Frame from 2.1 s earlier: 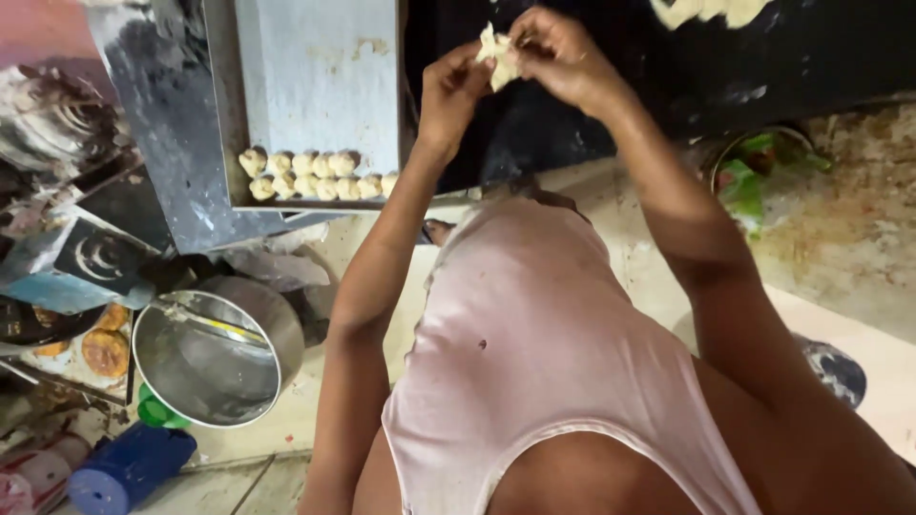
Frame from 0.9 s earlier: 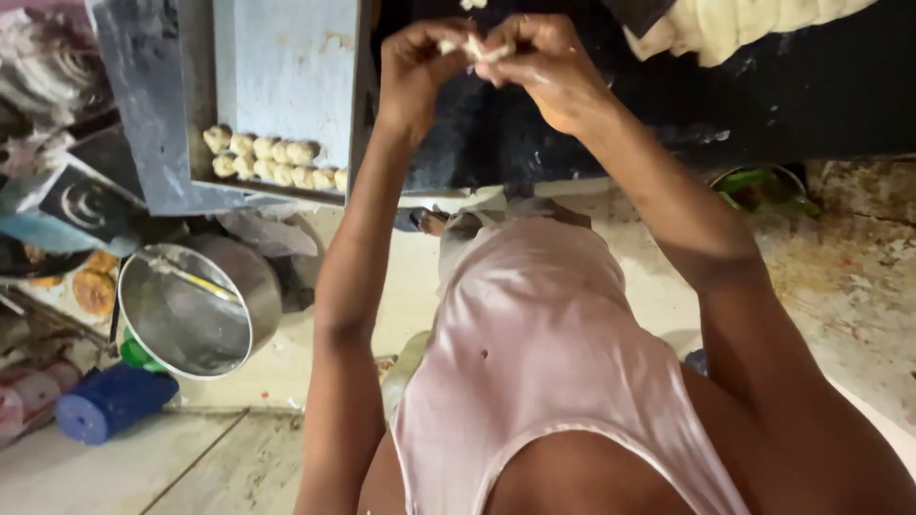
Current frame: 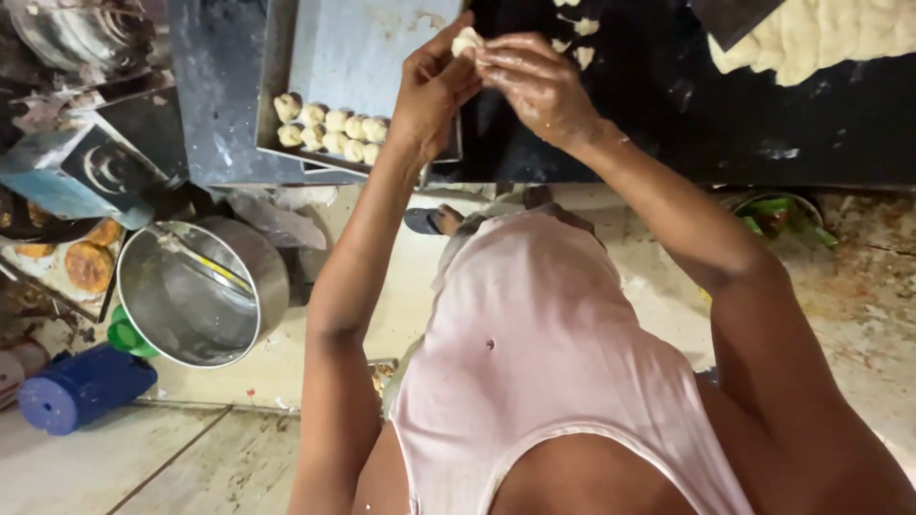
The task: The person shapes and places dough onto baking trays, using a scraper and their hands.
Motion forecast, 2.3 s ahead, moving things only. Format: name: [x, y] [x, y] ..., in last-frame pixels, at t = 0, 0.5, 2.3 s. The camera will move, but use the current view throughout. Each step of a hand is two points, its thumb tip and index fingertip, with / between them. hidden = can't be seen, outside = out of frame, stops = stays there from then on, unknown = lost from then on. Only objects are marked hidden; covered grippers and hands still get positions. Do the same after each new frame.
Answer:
small dough piece: [467, 44] hidden [391, 128]
left hand: [470, 52]/[471, 14] [374, 76]/[382, 34] [578, 87]/[579, 69]
right hand: [486, 86]/[477, 68] [446, 132]/[425, 114] outside

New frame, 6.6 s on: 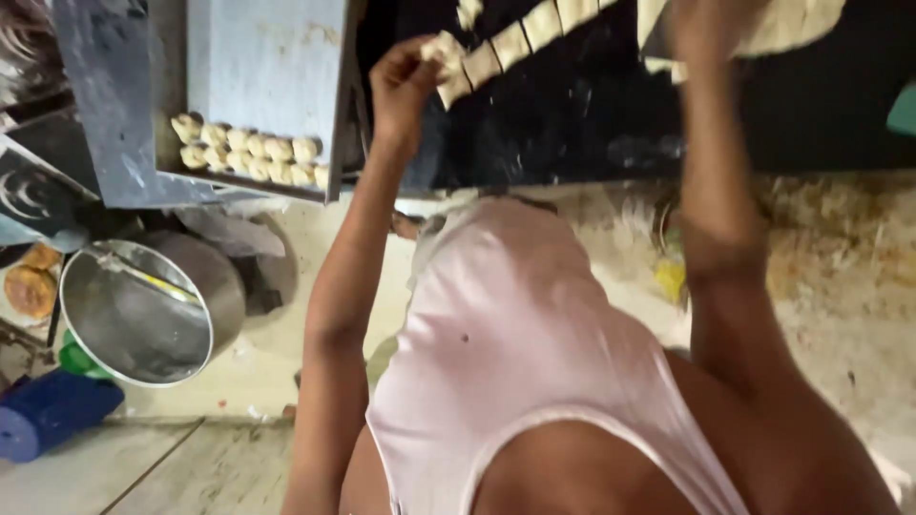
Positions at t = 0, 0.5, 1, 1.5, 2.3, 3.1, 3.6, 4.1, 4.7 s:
dark metal dough scraper: [661, 31] [758, 35] stops
small dough piece: [442, 53] [475, 25] [407, 24] [339, 91] [227, 105] [269, 118] stops
small dough piece: [454, 89] [454, 89] [454, 89] [454, 89] [454, 89] [510, 81] [463, 58] [495, 58] [460, 62]
left hand: [439, 61]/[439, 45] [464, 44]/[473, 26] [402, 36]/[400, 25] [342, 97]/[337, 69] [181, 173]/[143, 154] [425, 137]/[416, 110] [471, 61]/[464, 29] [491, 59]/[493, 36] [464, 62]/[458, 44]
right hand: [598, 8]/outside [484, 57]/[471, 47] [468, 77]/[462, 54] [376, 111]/[347, 99] [240, 104]/[243, 96] [507, 84]/[501, 67] [509, 3]/[517, 0] [514, 60]/[518, 32] [484, 76]/[482, 64]

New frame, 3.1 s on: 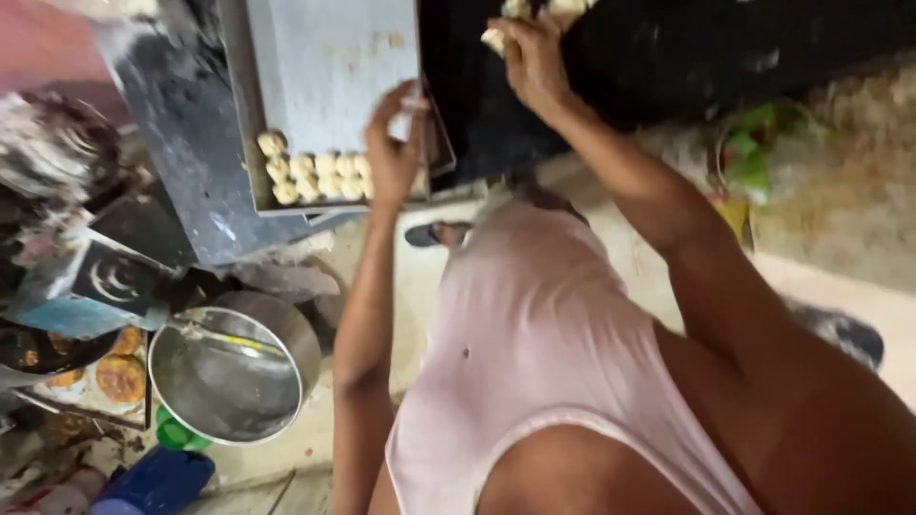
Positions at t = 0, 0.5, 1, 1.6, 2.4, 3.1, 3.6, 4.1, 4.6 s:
small dough piece: [495, 39] [441, 31] [472, 24] [439, 35] [396, 86] [430, 121] stops
small dough piece: [476, 37] [476, 37] [476, 37] [476, 37] [476, 37] [476, 37] [559, 8] outside outside
left hand: [426, 112]/[411, 88] [453, 26]/outside [471, 21]/outside [449, 23]/[440, 4] [391, 99]/[395, 65] [394, 129]/[391, 112] [489, 89]/[476, 56] outside outside
right hand: [494, 41]/[484, 25] outside [497, 9]/outside [473, 30]/[468, 18] [405, 96]/[398, 86] [451, 127]/[440, 117] [559, 10]/[554, 2] [528, 10]/outside outside

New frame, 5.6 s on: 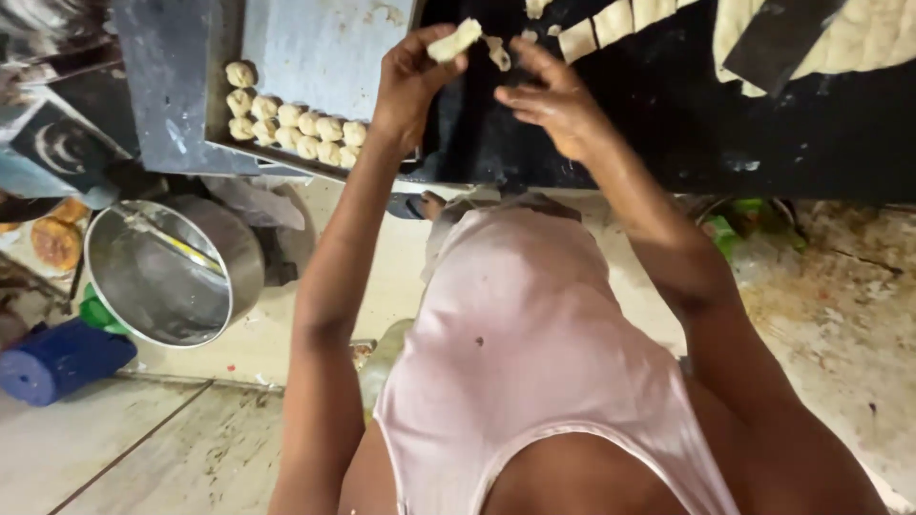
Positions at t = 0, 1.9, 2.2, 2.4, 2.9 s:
small dough piece: [454, 42] [472, 62] stops
small dough piece: [577, 42] hidden [497, 38] [502, 54] [556, 56]
left hand: [460, 67]/[456, 48] [462, 125]/[461, 92] [513, 59]/[515, 45] [520, 64]/[518, 52] [559, 52]/[578, 37]
right hand: [509, 95]/[514, 55] [583, 94]/[585, 87] [579, 51]/[582, 45] [553, 59]/[555, 53] [584, 56]/[587, 45]

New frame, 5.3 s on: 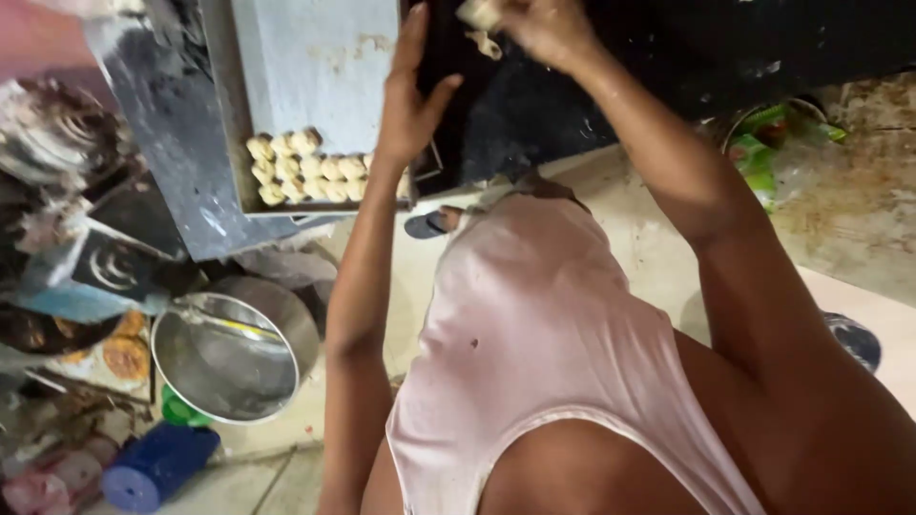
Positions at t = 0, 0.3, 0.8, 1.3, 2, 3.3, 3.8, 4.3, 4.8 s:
small dough piece: [482, 13] [412, 27] [424, 9] [413, 50] [412, 86] [356, 111] stops
small dough piece: hidden hidden hidden hidden hidden outside outside outside [451, 51]
left hand: [434, 78]/[419, 35] [412, 44]/[405, 26] [426, 34]/[433, 12] [419, 60]/[413, 44] [414, 97]/[415, 65] [472, 77]/[457, 44] [530, 23]/outside [480, 19]/outside [449, 70]/[447, 36]
right hand: [485, 29]/[483, 20] [467, 48]/[458, 45] [449, 50]/[439, 29] [479, 87]/[474, 67] [421, 92]/[410, 66] outside outside [551, 44]/outside [468, 74]/[453, 61]

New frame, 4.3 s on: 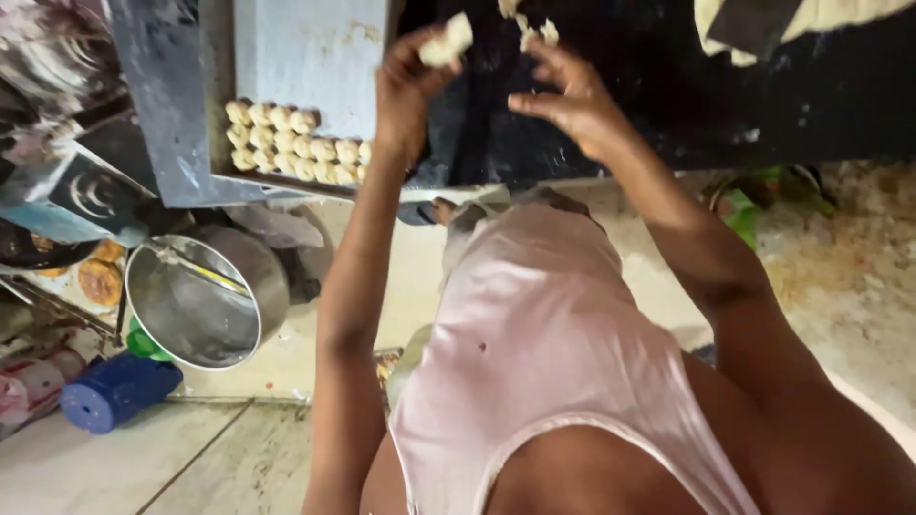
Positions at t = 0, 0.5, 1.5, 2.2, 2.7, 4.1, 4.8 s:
small dough piece: [447, 42] [403, 104] hidden [345, 108] [345, 108] [345, 108] hidden
small dough piece: hidden hidden hidden [491, 6] [523, 43] [458, 112] hidden
left hand: [457, 68]/[451, 45] [420, 110]/[423, 77] [364, 137]/[370, 121] [503, 21]/outside [512, 64]/[512, 40] [456, 109]/[458, 68] [301, 167]/[311, 121]
right hand: [517, 106]/[517, 58] [431, 121]/[414, 108] [495, 73]/[493, 56] [517, 36]/[505, 10] [526, 46]/[533, 28] [528, 133]/[535, 92] [354, 189]/[340, 157]

